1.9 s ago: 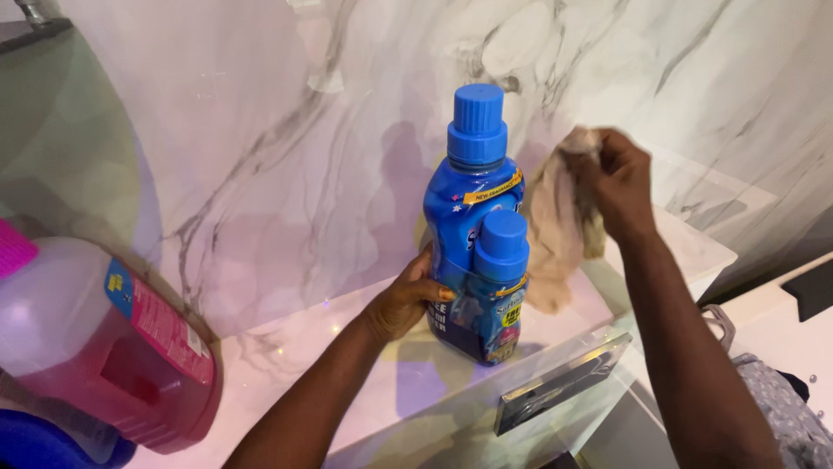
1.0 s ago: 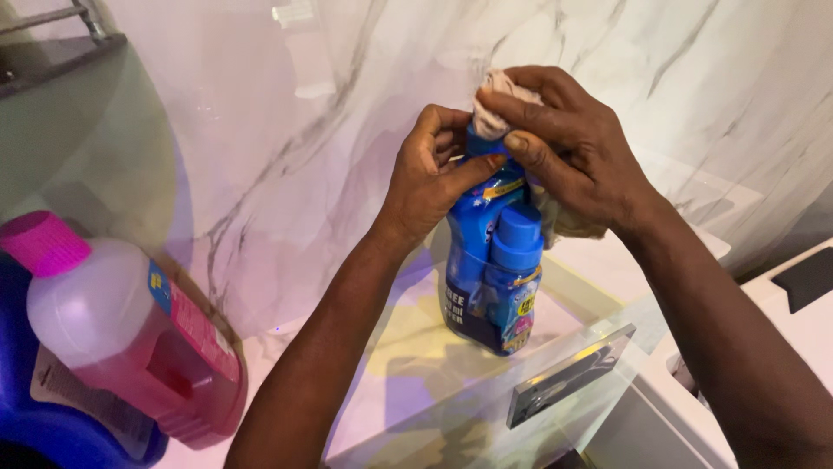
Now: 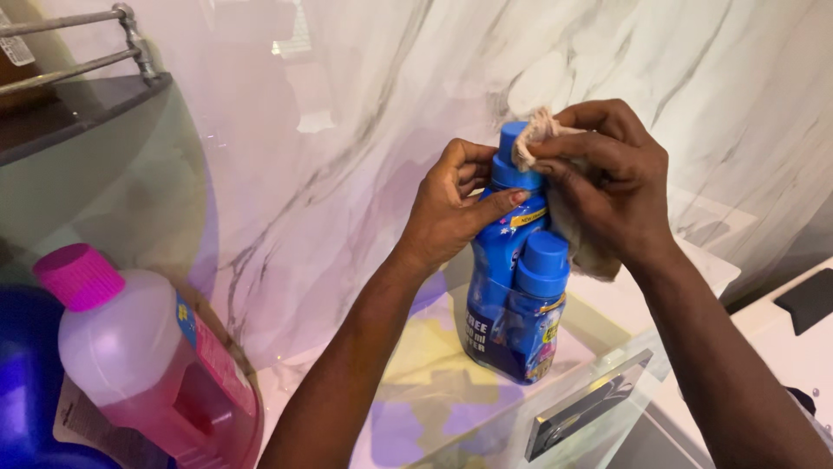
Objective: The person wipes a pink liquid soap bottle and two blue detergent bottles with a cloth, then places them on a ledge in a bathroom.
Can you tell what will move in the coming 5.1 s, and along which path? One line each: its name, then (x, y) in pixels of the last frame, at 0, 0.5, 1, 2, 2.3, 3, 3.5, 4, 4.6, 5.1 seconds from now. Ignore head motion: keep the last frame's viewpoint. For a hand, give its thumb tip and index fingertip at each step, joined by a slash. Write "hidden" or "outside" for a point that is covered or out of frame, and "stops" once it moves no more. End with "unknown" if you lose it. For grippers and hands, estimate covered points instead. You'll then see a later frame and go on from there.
beige cloth: (568, 202) (586, 188) (590, 196) (596, 190) (586, 203) (580, 227) (604, 227) (567, 200) (588, 234) (591, 214)
left hand: (523, 195)/(502, 157) (522, 197)/(500, 155) (522, 193)/(501, 154) (522, 197)/(470, 127) (521, 198)/(474, 124) (520, 197)/(486, 137) (519, 204)/(508, 152) (515, 205)/(508, 154) (517, 205)/(510, 155) (520, 206)/(483, 145)
right hand: (542, 167)/(538, 143) (576, 106)/(572, 92) (526, 113)/(509, 110) (500, 143)/(500, 159) (501, 115)/(495, 135) (566, 178)/(558, 152) (573, 169)/(562, 128) (559, 223)/(528, 191) (554, 171)/(541, 161) (530, 141)/(500, 135)

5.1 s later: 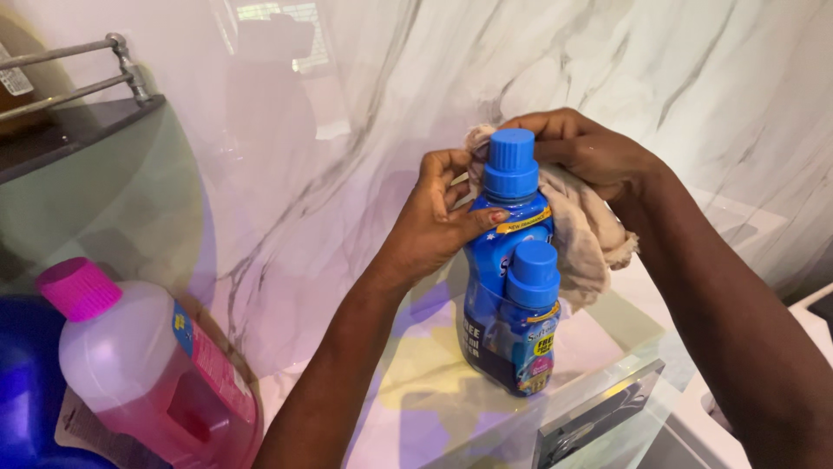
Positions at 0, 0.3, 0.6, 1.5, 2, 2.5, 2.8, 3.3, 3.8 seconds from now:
beige cloth: (579, 224) (587, 235) (591, 264) (555, 228) (583, 274) (584, 254) (573, 268) (578, 265) (581, 290)
left hand: (504, 217)/(470, 157) (505, 217)/(488, 154) (497, 218)/(489, 163) (498, 218)/(502, 171) (496, 220)/(499, 176) (527, 195)/(497, 124) (521, 195)/(493, 130) (495, 203)/(487, 120) (500, 205)/(487, 122)
right hand: (516, 152)/(488, 147) (523, 165)/(494, 167) (553, 184)/(528, 182) (551, 250)/(513, 206) (576, 216)/(566, 203) (573, 202)/(560, 179) (567, 223)/(552, 206) (584, 233)/(544, 207) (593, 256)/(563, 234)

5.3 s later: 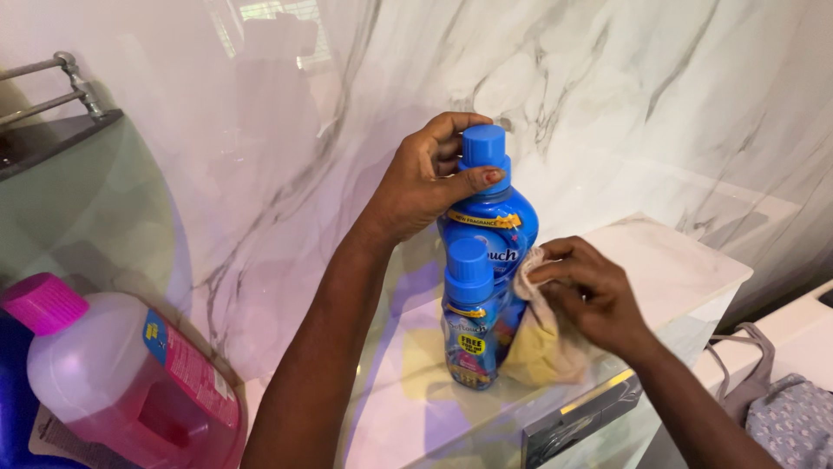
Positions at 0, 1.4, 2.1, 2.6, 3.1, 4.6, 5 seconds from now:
beige cloth: (544, 326) (542, 244) (547, 274) (543, 272) (529, 260) (522, 264) (540, 270)
left hand: (496, 177)/(490, 127) (518, 152)/(501, 112) (499, 168)/(509, 117) (476, 171)/(506, 122) (519, 161)/(508, 135) (479, 169)/(496, 133) (483, 162)/(496, 122)
right hand: (550, 292)/(533, 278) (560, 226)/(522, 199) (531, 201)/(523, 182) (539, 215)/(525, 189) (543, 247)/(512, 222) (542, 287)/(509, 267) (565, 231)/(539, 211)

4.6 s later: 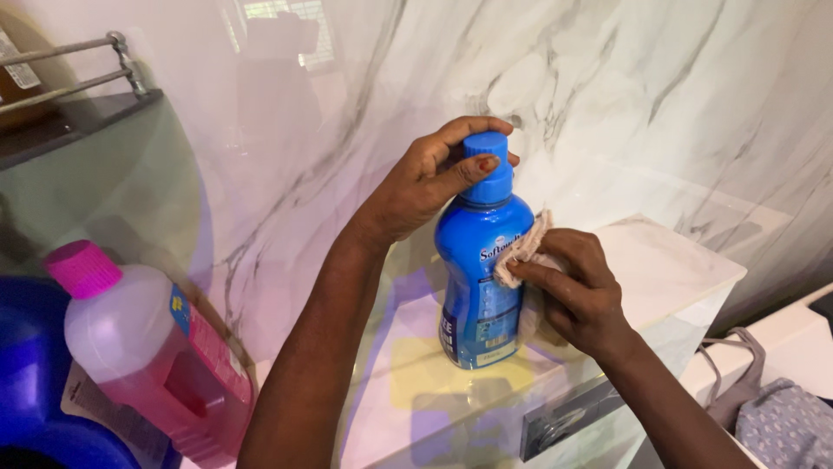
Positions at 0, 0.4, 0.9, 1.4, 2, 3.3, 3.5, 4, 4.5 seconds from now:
blue detergent bottle twin pack: (483, 261) (483, 256) (486, 257) (497, 237) (501, 221) stops
beige cloth: (530, 261) (547, 267) (524, 295) (545, 309) (530, 246) (518, 278) (519, 274) (513, 258) (542, 262)
left hand: (493, 166)/(509, 132) (497, 159)/(510, 121) (525, 177)/(504, 124) (536, 153)/(511, 110) (542, 121)/(521, 99) (535, 125)/(520, 101) (536, 132)/(528, 101) (533, 134)/(526, 101) (526, 131)/(523, 98)
right hand: (548, 284)/(517, 263) (572, 229)/(549, 209) (540, 282)/(523, 264) (567, 276)/(538, 257) (532, 241)/(512, 222) (522, 303)/(494, 272) (525, 291)/(496, 267) (516, 260)/(487, 235) (553, 254)/(529, 225)

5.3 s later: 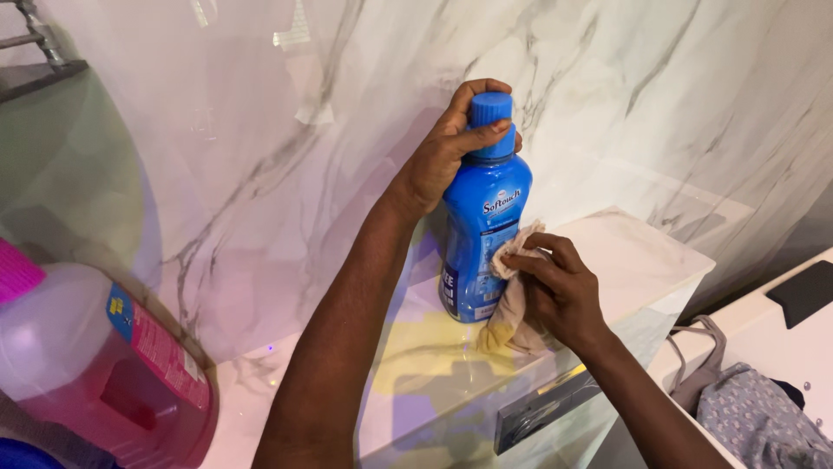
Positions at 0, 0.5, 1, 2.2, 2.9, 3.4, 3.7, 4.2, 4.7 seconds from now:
beige cloth: (517, 293) (525, 233) (529, 258) (501, 246) (516, 245) (527, 244) (530, 241) (506, 214) (510, 261)
left hand: (505, 125)/(508, 90) (508, 126)/(507, 90) (507, 120)/(512, 85) (473, 95)/(519, 107) (477, 102)/(499, 94) (472, 106)/(489, 96) (477, 103)/(508, 118) (475, 101)/(503, 109) (481, 103)/(503, 128)
right hand: (528, 273)/(508, 257) (543, 203)/(527, 168) (550, 222)/(540, 193) (504, 239)/(473, 201) (512, 232)/(489, 205) (541, 195)/(517, 165) (544, 189)/(528, 157) (507, 235)/(475, 200) (501, 269)/(480, 249)

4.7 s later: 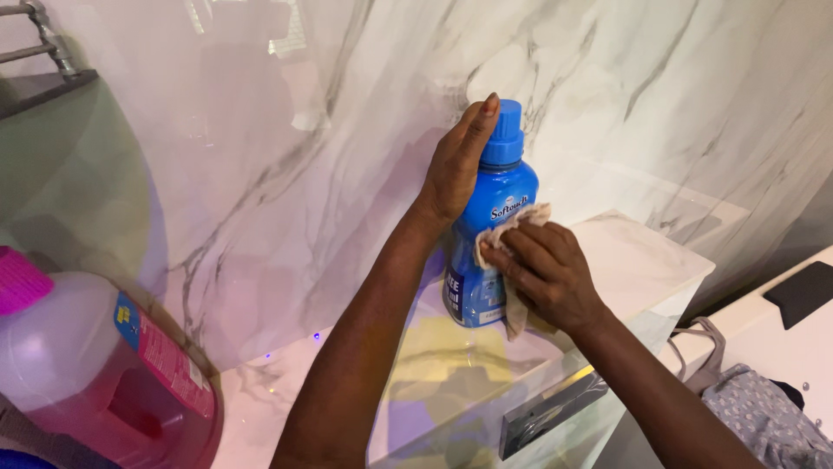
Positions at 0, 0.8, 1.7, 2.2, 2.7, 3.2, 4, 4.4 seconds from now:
beige cloth: (515, 261) (531, 252) (511, 293) (543, 250) (520, 248) (521, 275) (538, 285) (530, 216)
left hand: (487, 102)/(508, 127) (511, 118)/(503, 129) (521, 161)/(476, 116) (508, 172)/(475, 112) (493, 184)/(461, 124) (510, 290)/(522, 257) (504, 302)/(541, 288) (485, 268)/(499, 256)
right hand: (506, 268)/(486, 248) (547, 192)/(535, 160) (528, 241)/(529, 225) (554, 215)/(549, 185) (518, 248)/(506, 219) (521, 299)/(513, 272) (569, 285)/(579, 250) (584, 215)/(580, 205)

